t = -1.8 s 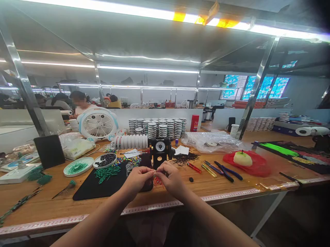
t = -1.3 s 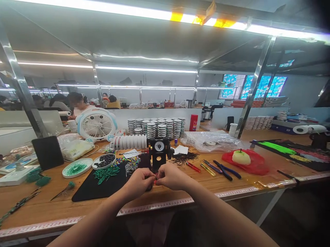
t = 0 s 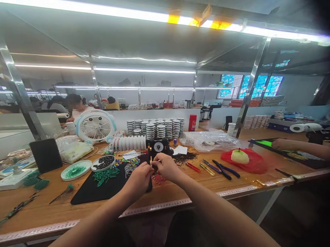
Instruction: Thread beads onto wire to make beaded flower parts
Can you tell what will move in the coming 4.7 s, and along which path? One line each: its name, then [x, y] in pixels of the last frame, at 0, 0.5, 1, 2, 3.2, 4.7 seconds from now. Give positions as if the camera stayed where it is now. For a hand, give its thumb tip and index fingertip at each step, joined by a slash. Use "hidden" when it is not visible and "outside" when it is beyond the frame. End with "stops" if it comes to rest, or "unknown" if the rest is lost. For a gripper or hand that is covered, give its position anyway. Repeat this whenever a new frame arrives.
thin dark beading wire: [153, 167] [156, 168] [162, 170] [167, 171] [173, 225] [149, 204]
left hand: [152, 172]/[155, 176] [156, 170]/[156, 174] [161, 170]/[160, 173] [169, 171]/[165, 175] [176, 229]/[171, 242] [148, 203]/[147, 202]
right hand: [154, 163]/[155, 166] [157, 164]/[157, 170] [166, 166]/[165, 170] [170, 163]/[169, 166] [166, 212]/[168, 215] [156, 204]/[152, 222]

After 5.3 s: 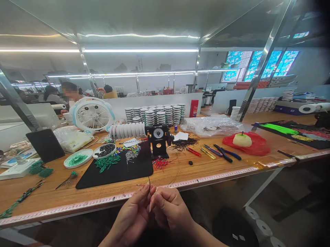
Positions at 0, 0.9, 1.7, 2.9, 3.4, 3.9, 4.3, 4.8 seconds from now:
thin dark beading wire: [150, 187] [148, 189] [149, 196] [171, 201] [163, 196] [156, 191] [144, 194] [139, 205]
dark blue-handled pliers: [226, 153] [226, 153] [226, 153] [226, 153] [226, 152] [223, 140] [164, 204] [152, 214]
left hand: [150, 188]/[150, 187] [147, 186]/[146, 186] [148, 188]/[150, 193] [169, 207]/[166, 217] unknown
right hand: [157, 194]/[154, 211] [155, 212]/[149, 234] [149, 208]/[156, 219] [187, 184]/[185, 181] [226, 157]/[231, 157] [222, 141]/[217, 144] [166, 219]/[167, 231] [157, 229]/[166, 240]

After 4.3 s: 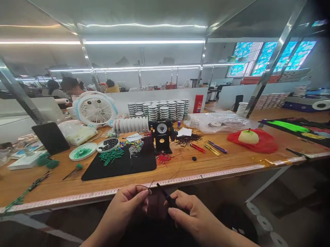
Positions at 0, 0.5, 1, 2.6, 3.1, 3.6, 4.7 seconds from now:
thin dark beading wire: [148, 189] [143, 198] [142, 192] hidden hidden hidden [201, 153]
dark blue-handled pliers: [169, 199] [156, 208] [159, 203] [233, 148] [238, 149] [244, 150] [244, 150]
purple thread snips: [218, 147] [218, 147] [218, 147] [218, 147] [217, 147] [211, 141] [203, 158]
left hand: [149, 190]/[149, 202] [144, 201]/[146, 209] [143, 193]/[145, 189] unknown
right hand: [170, 213]/[171, 225] [162, 222]/[170, 233] [159, 216]/[165, 231] [233, 149]/[236, 152] [223, 148]/[225, 148] [214, 145]/[212, 146] [209, 154]/[208, 166]

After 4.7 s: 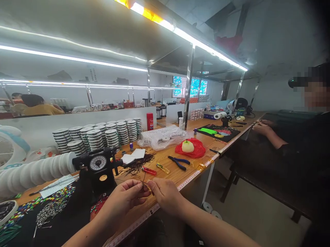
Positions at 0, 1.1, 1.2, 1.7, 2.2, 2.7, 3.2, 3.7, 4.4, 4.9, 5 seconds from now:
thin dark beading wire: [143, 183] [140, 197] [143, 199] outside [169, 238] [171, 236] [172, 237] [172, 237] [168, 235] stops
purple thread snips: [147, 185] [161, 160] [162, 160] [166, 161] stops
yellow lighter: [163, 168] [163, 168] [159, 165] [185, 228] [180, 235] [175, 241] [176, 243] [177, 242] [171, 239] stops
left hand: [145, 183]/[144, 187] [141, 197]/[136, 208] [143, 200]/[138, 211] outside [166, 239]/[170, 242] [169, 237]/[173, 241] [172, 239]/[176, 246] [172, 239]/[176, 246] [166, 235]/[168, 238] stops
right hand: [150, 180]/[153, 194] [160, 166]/[162, 163] [159, 166]/[161, 164] [187, 225]/[181, 239] unknown

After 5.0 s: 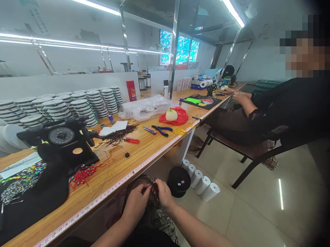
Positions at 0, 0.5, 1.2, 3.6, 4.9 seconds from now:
thin dark beading wire: [151, 185] [152, 186] [149, 193] [55, 240] hidden
yellow lighter: [155, 187] [156, 188] [171, 179] [141, 136] [141, 136]
left hand: [150, 186]/[152, 187] [151, 187]/[154, 189] [149, 192]/[148, 196] outside/[44, 230] [31, 240]/[32, 241]
right hand: [158, 178]/[153, 191] [157, 178]/[154, 192] [177, 168]/[167, 181] [73, 235]/[59, 236] unknown

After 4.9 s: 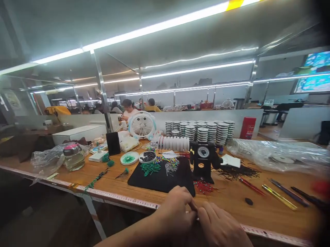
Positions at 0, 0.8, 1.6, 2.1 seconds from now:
thin dark beading wire: hidden [210, 216] [213, 225] [215, 227]
left hand: [197, 213]/[196, 214] [213, 215]/[200, 219] [214, 229]/[208, 235] [216, 232]/[207, 240]

